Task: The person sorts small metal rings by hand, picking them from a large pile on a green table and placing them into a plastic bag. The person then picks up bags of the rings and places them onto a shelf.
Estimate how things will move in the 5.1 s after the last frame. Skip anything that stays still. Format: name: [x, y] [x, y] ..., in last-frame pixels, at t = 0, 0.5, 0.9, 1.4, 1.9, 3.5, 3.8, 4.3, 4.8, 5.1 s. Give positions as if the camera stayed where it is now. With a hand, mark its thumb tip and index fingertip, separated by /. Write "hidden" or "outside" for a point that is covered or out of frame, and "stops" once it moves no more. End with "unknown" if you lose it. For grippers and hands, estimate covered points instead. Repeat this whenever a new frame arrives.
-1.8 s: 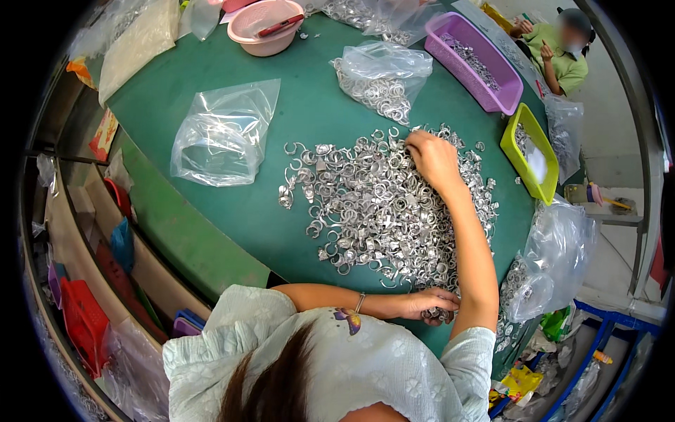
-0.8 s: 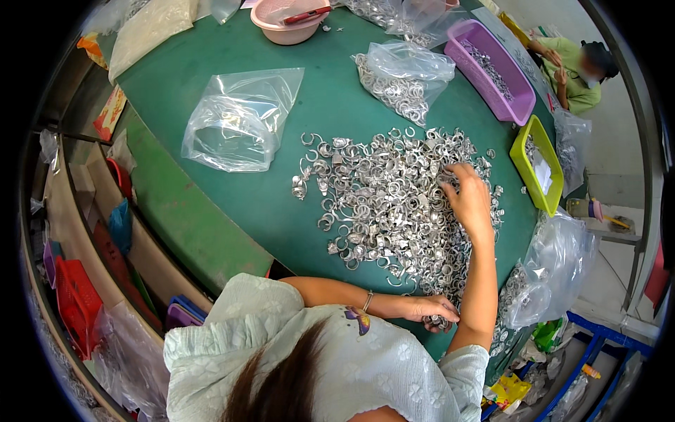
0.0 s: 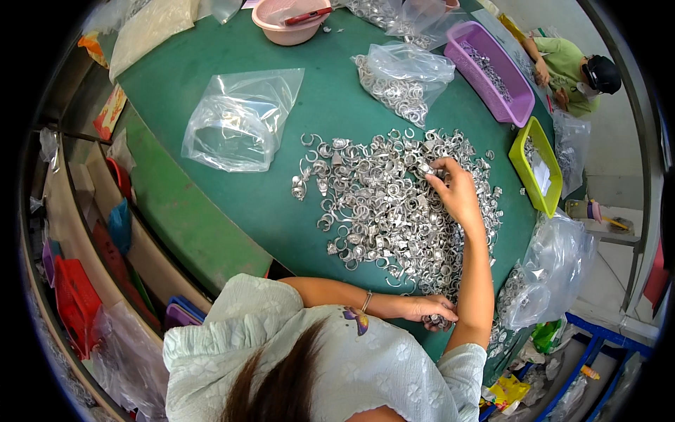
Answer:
small handful of silver rings: hidden [453, 187] [432, 171] [444, 178] [412, 170] hidden [428, 166] [435, 181] stops
left hand: [456, 319]/[453, 324] [455, 324]/[448, 329] [456, 317]/[455, 323] [457, 319]/[455, 324] [455, 317]/[457, 321] [452, 310]/[451, 318] [451, 318]/[444, 326] [447, 327]/[439, 333] stops
right hand: [426, 178]/[432, 168] [453, 168]/[446, 173] [420, 169]/[428, 167] [438, 166]/[431, 158] [395, 168]/[405, 166] [381, 158]/[384, 156] [411, 163]/[410, 163] [425, 175]/[423, 171] [439, 163]/[431, 165] [430, 165]/[429, 166]

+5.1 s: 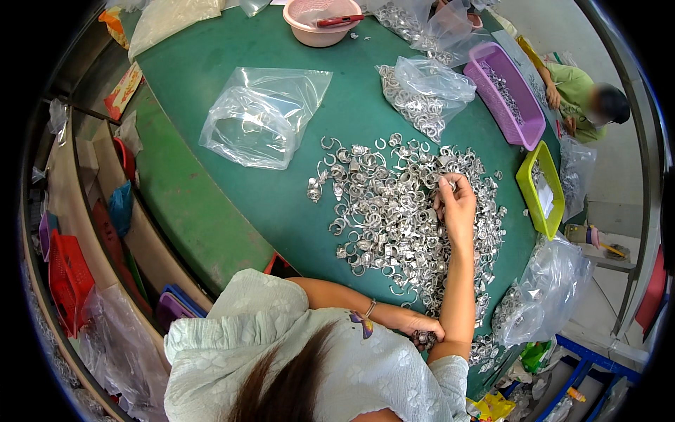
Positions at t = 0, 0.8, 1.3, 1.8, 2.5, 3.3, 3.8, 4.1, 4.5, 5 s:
handful of silver rings: [423, 339] [422, 338] [411, 344] [415, 334] [436, 295] [440, 294] [437, 292] [440, 291] [441, 288] [448, 296]
small handful of silver rings: [448, 192] [463, 193] [459, 213] [495, 293] [464, 302] [520, 324] hidden hidden hidden hidden
left hand: [441, 342]/[433, 347] [441, 344]/[435, 350] [430, 349]/[422, 354] [434, 339]/[436, 345] [449, 306]/[455, 290] [453, 276]/[464, 284] [451, 270]/[463, 277] [451, 264]/[466, 270] [452, 279]/[463, 273] [452, 310]/[466, 281]
right hand: [442, 180]/[441, 180] [482, 178]/[467, 172] [474, 196]/[464, 191] [515, 293]/[514, 279] [474, 302]/[478, 288] [530, 325]/[532, 321] [447, 307]/[461, 295] [423, 298]/[452, 286] [446, 291]/[451, 284] [449, 294]/[450, 284]

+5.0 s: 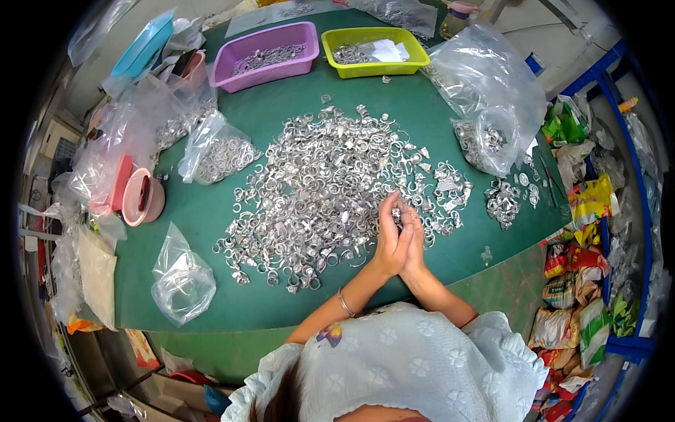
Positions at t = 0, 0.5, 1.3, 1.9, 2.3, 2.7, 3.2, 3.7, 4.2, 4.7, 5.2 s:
handful of silver rings: [399, 216] [428, 204] hidden hidden hidden hidden hidden hidden hidden hidden hidden
left hand: [407, 223]/[390, 191] [403, 228]/[378, 199] [400, 218]/[399, 202] [384, 225]/[386, 211] [342, 244]/[356, 233] [338, 272]/[333, 253] [303, 275]/[307, 261] [290, 266]/[289, 252] [305, 240]/[287, 228] [278, 251]/[263, 250] [280, 254]/[270, 239]
right hand: [402, 211]/[395, 204] [439, 187]/[430, 184] [432, 175]/[433, 167] [417, 186]/[420, 176] [378, 194]/[376, 177] [355, 237]/[349, 213] [390, 208]/[390, 189] [329, 239]/[318, 217] [356, 224]/[345, 212] [359, 240]/[352, 228] [317, 217]/[311, 202]

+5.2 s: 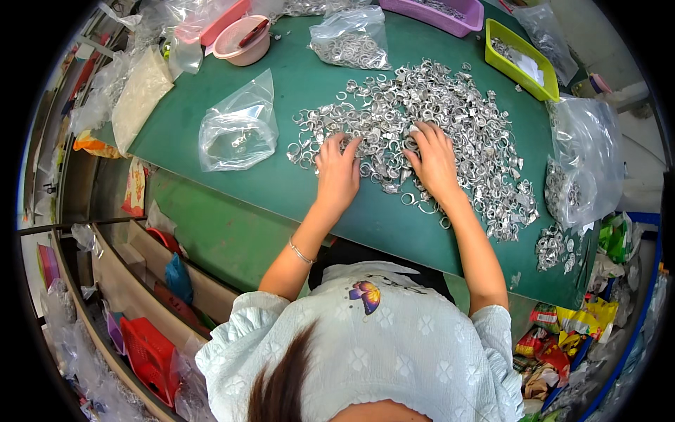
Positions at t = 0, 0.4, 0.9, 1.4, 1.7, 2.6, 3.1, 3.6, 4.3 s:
large pile of silver rings: [420, 134] [416, 131] [416, 131] [416, 131] [416, 131] [410, 132] [409, 135] [408, 137] [408, 143]
few silver rings: hidden [454, 160] [457, 164] [450, 174] hidden hidden hidden hidden hidden
left hand: [355, 160]/[358, 141] [388, 167]/[393, 150] [440, 174]/[442, 147] [445, 158]/[457, 165] [439, 159]/[445, 170] [435, 180]/[450, 175] [453, 196]/[458, 204] [457, 201]/[461, 208] [456, 216]/[461, 219]
right hand: [410, 150]/[413, 134] [457, 165]/[459, 155] [460, 163]/[457, 155] [450, 176]/[450, 166] [448, 140]/[454, 133] [448, 152]/[450, 141] [422, 135]/[422, 107] [412, 124]/[413, 109] [381, 123]/[373, 111]

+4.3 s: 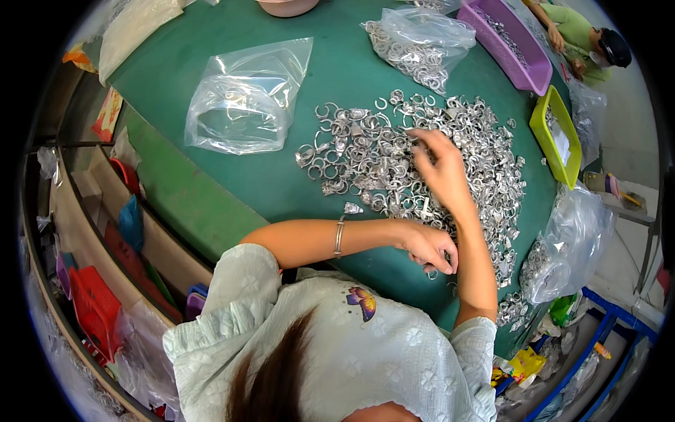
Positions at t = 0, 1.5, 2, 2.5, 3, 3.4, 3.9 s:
right hand: [415, 155]/[412, 137] [444, 151]/[442, 139] [405, 115]/[410, 108] [424, 107]/[427, 100] [431, 152]/[434, 147] [476, 137]/[484, 124] [510, 143]/[513, 139]

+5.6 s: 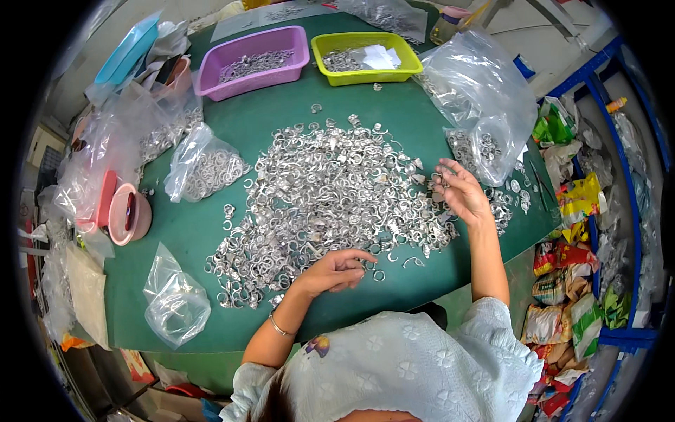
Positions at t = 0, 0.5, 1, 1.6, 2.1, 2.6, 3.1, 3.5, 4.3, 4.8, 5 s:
few silver rings: [443, 181] [489, 193] hidden hidden hidden hidden hidden hidden hidden hidden hidden
silver ring with broad face: hidden hidden hidden [387, 211] [416, 243] [477, 222] [523, 199] hidden hidden hidden hidden
small silver ring: hidden hidden hidden hidden hidden hidden hidden hidden [408, 222] [452, 193] [471, 196]
left hand: [363, 273]/[374, 260] [362, 271]/[373, 260] [338, 224]/[340, 201] [315, 229]/[317, 212] [311, 248]/[310, 236] [303, 249]/[300, 236] [313, 254]/[312, 241] [340, 281]/[333, 259] [330, 281]/[324, 269] [334, 290]/[331, 279] [331, 292]/[331, 281]
right hand: [445, 173]/[439, 162] [485, 198]/[491, 188] [379, 241]/[384, 210] [389, 216]/[392, 205] [413, 249]/[410, 232] [475, 226]/[478, 216] [522, 197]/[524, 196] [505, 205]/[512, 197] [409, 220]/[404, 218] [455, 196]/[452, 188] [473, 197]/[471, 189]

